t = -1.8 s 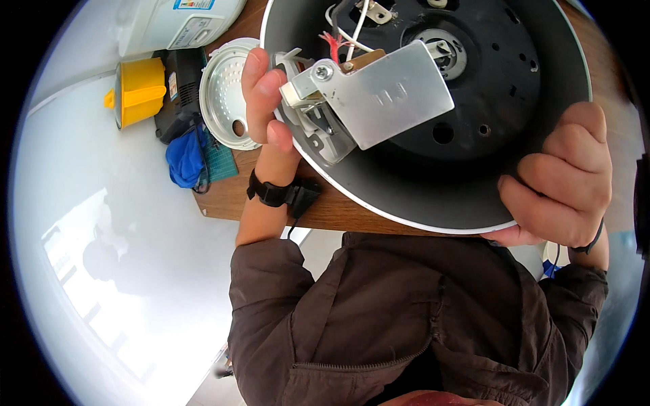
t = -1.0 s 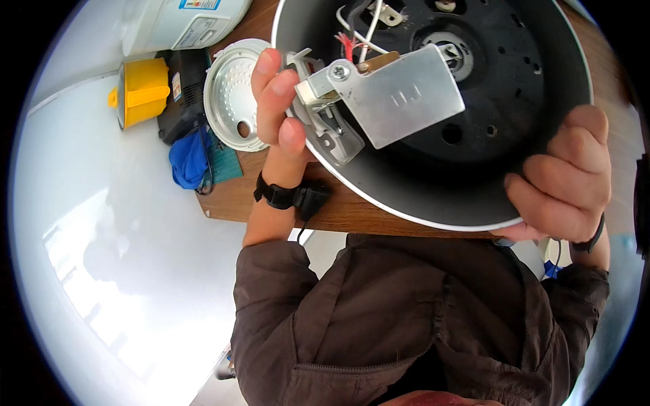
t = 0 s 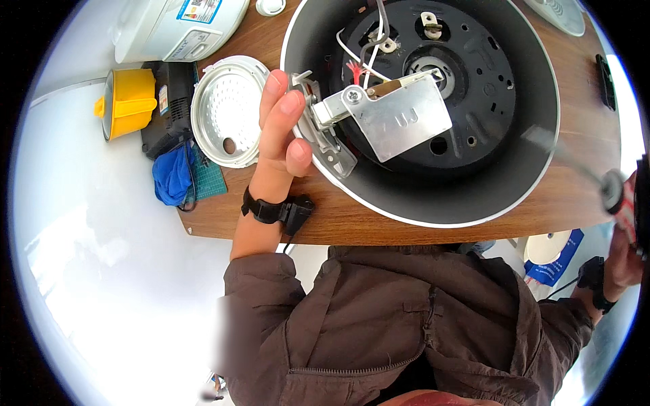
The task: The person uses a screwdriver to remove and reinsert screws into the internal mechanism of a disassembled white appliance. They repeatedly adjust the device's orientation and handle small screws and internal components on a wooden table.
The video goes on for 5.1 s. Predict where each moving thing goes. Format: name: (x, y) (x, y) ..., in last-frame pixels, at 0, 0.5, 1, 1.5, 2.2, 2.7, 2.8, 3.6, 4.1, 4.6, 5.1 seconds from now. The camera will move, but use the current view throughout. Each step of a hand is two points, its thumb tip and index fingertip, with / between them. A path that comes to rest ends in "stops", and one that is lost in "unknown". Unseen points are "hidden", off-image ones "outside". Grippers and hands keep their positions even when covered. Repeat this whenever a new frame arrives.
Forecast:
round rice cooker body with dark interior and wiring: (420, 93) (421, 95) (423, 96) (420, 94) (418, 92) (425, 89) (425, 89) (421, 75) (418, 83) stops
stars-and-stripes screwdriver: hidden (445, 191) (431, 193) (432, 189) (431, 186) (438, 188) (443, 190) (455, 181) (449, 185) (456, 183) (449, 185)
left hand: (331, 127)/(300, 146) (340, 126)/(308, 147) (346, 122)/(312, 145) (348, 124)/(310, 150) (347, 118)/(308, 143) (344, 149)/(314, 133) (340, 149)/(314, 131) (371, 143)/(307, 130) (352, 130)/(309, 141) (338, 122)/(304, 138) (334, 127)/(302, 147)

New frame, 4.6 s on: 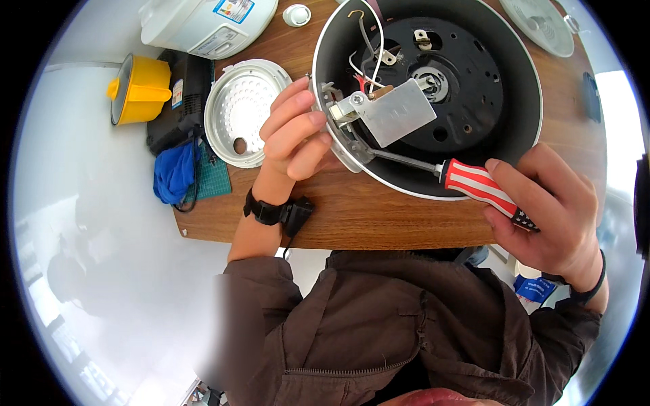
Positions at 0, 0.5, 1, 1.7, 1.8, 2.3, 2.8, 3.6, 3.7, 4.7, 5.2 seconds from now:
round rice cooker body with dark interior and wiring: (428, 93) (426, 95) (427, 98) (430, 100) (431, 101) (432, 103) (430, 101) (430, 100) (431, 100) (427, 98) (426, 110)
stars-and-stripes screwdriver: (459, 177) (453, 178) (448, 180) (449, 179) (449, 180) (450, 182) (451, 181) (456, 182) (456, 182) (449, 168) (452, 161)
left hand: (353, 125)/(325, 134) (347, 131)/(324, 140) (338, 133)/(348, 128) (355, 124)/(341, 127) (357, 121)/(337, 120) (353, 110)/(328, 92) (358, 118)/(334, 97) (338, 117)/(336, 108) (339, 117)/(338, 108) (369, 143)/(330, 83) (366, 133)/(300, 59)
right hand: (504, 210)/(499, 171) (506, 214)/(498, 172) (505, 217)/(494, 172) (506, 222)/(494, 174) (506, 223)/(494, 175) (508, 225)/(497, 174) (511, 227)/(501, 176) (511, 228)/(500, 176) (512, 227)/(501, 176) (493, 198)/(483, 157) (496, 184)/(483, 142)

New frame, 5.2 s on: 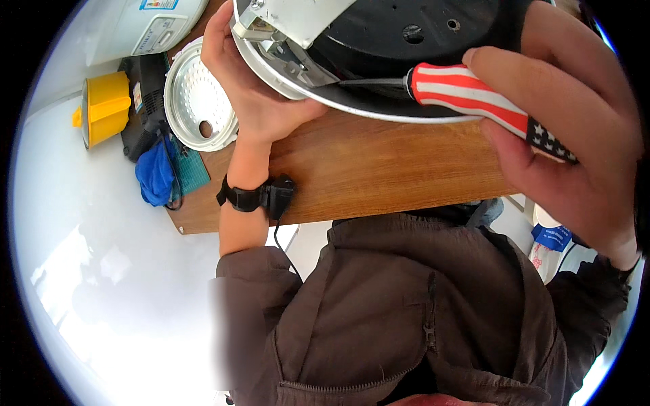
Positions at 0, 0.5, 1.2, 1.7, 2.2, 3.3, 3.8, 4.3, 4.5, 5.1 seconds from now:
round rice cooker body with dark interior and wiring: (398, 36) (399, 31) (405, 12) (407, 26) (410, 29) (369, 17) (362, 26) (366, 27) (372, 27) outside
stars-and-stripes screwdriver: (442, 86) (447, 79) (447, 82) (449, 94) (455, 99) (436, 64) (438, 60) (436, 64) (439, 63) (525, 73)
left hand: (332, 80)/(219, 15) (350, 85)/(222, 4) (344, 81)/(263, 5) (322, 53)/(261, 13) (311, 55)/(272, 24) (380, 102)/(232, 11) (373, 91)/(243, 9) (382, 94)/(263, 1) (390, 85)/outside (274, 24)/outside
right hand: (511, 115)/(480, 49) (513, 113)/(479, 51) (536, 117)/(499, 55) (539, 145)/(507, 69) (543, 162)/(518, 81) (508, 83)/(476, 38) (491, 69)/(473, 37) (494, 69)/(495, 51) (490, 73)/(503, 62) (584, 120)/(581, 68)

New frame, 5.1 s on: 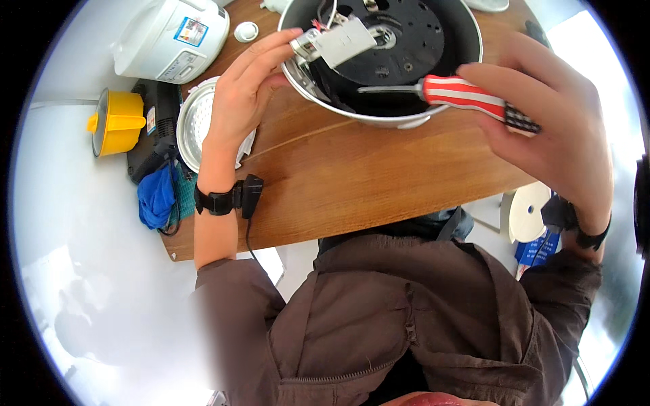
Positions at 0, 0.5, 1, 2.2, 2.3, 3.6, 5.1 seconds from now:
round rice cooker body with dark interior and wiring: (381, 46) (360, 30) (362, 29) (345, 23) (351, 21) stops
stars-and-stripes screwdriver: (445, 90) (490, 52) hidden hidden hidden hidden hidden
left hand: (281, 73)/(296, 48) (292, 91)/(290, 62) (282, 76)/(295, 55) (315, 92)/(291, 67) (318, 92)/(297, 59) (276, 84)/(274, 74) (267, 76)/(264, 69)
right hand: (498, 109)/(480, 73) (502, 66)/(503, 52) (449, 40)/(449, 21) outside outside (450, 35)/(450, 22) (465, 41)/(467, 19)

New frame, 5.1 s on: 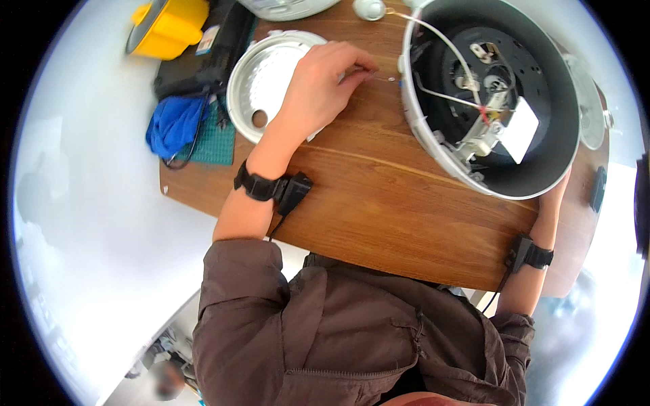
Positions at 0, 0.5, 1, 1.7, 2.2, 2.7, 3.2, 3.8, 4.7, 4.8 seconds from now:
small metal screw: (374, 74) (344, 49) (356, 67) (370, 90) (370, 90) (370, 90) (370, 90) (368, 92) stops
left hand: (365, 73)/(368, 66) (339, 54)/(339, 45) (362, 82)/(365, 73) (352, 66)/(353, 57) (351, 77)/(355, 69) (377, 85)/(390, 77) (362, 76)/(378, 74) (370, 97)/(370, 93) (357, 95)/(359, 90) (357, 97)/(358, 90)
right hand: (543, 144)/(555, 127) (542, 136)/(552, 120) (543, 140)/(554, 125) (542, 139)/(553, 124) (543, 138)/(553, 123) (542, 138)/(552, 121) (542, 136)/(550, 119) (537, 134)/(543, 125) stops

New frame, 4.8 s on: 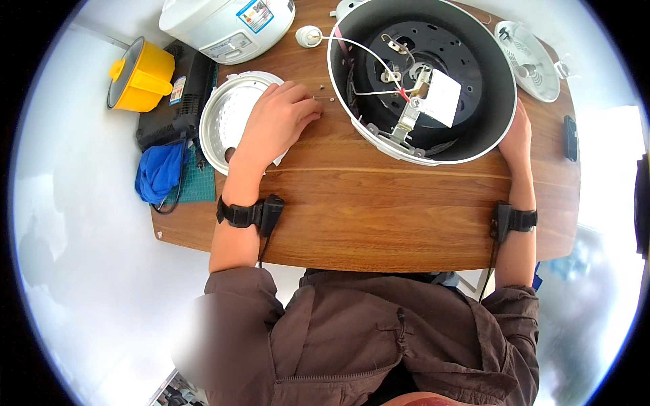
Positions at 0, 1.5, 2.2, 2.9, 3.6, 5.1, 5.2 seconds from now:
stars-and-stripes screwdriver: hidden (508, 76) (513, 69) (521, 47) (524, 25) (513, 56) (512, 55)
small metal screw: (320, 114) outside outside hidden hidden hidden hidden
small metal screw: (331, 99) (331, 99) (331, 99) (331, 99) (331, 99) (341, 4) (341, 5)
left hand: (314, 116)/(313, 110) (338, 9)/outside (339, 3)/outside outside (320, 103)/(320, 98) (317, 12)/outside (317, 12)/outside
right hand: (492, 107)/(495, 95) (523, 96)/(545, 59) (549, 109)/(573, 65) (589, 77)/(565, 41) (583, 56)/(557, 30) (580, 101)/(576, 75) (580, 101)/(575, 75)

